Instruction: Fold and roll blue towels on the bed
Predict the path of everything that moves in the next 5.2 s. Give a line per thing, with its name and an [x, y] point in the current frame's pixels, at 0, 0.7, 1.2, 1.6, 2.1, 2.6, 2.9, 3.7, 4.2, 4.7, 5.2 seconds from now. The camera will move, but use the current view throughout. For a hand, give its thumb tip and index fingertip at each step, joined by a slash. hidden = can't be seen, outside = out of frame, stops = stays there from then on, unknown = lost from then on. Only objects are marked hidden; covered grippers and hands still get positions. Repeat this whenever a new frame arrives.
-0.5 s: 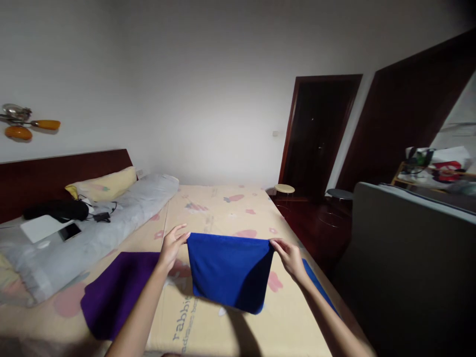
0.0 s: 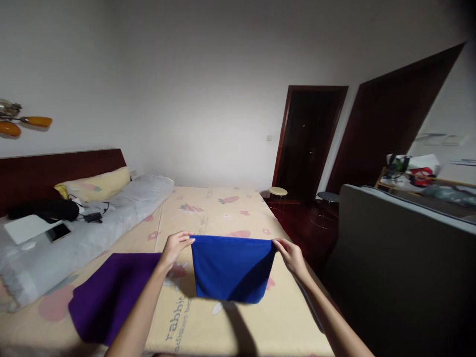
folded blue towel: [231, 269] [228, 278] [227, 276] [225, 265] [228, 257] [229, 260] [227, 291] [227, 304] stops
left hand: [196, 239]/[194, 235] [193, 248]/[192, 248] [191, 247]/[188, 250] [193, 240]/[188, 243] [203, 224]/[197, 226] [208, 273]/[201, 276] [195, 325]/[198, 327] [218, 333]/[220, 312] [226, 319]/[231, 300] [202, 323]/[211, 305] [218, 278]/[222, 267]
right hand: [273, 241]/[270, 244] [268, 252]/[265, 254] [268, 246]/[265, 250] [266, 233]/[270, 244] [260, 217]/[260, 225] [269, 262]/[267, 273] [267, 311]/[268, 322] [240, 339]/[241, 316] [231, 320]/[230, 301] [245, 318]/[246, 298] [230, 285]/[228, 271]

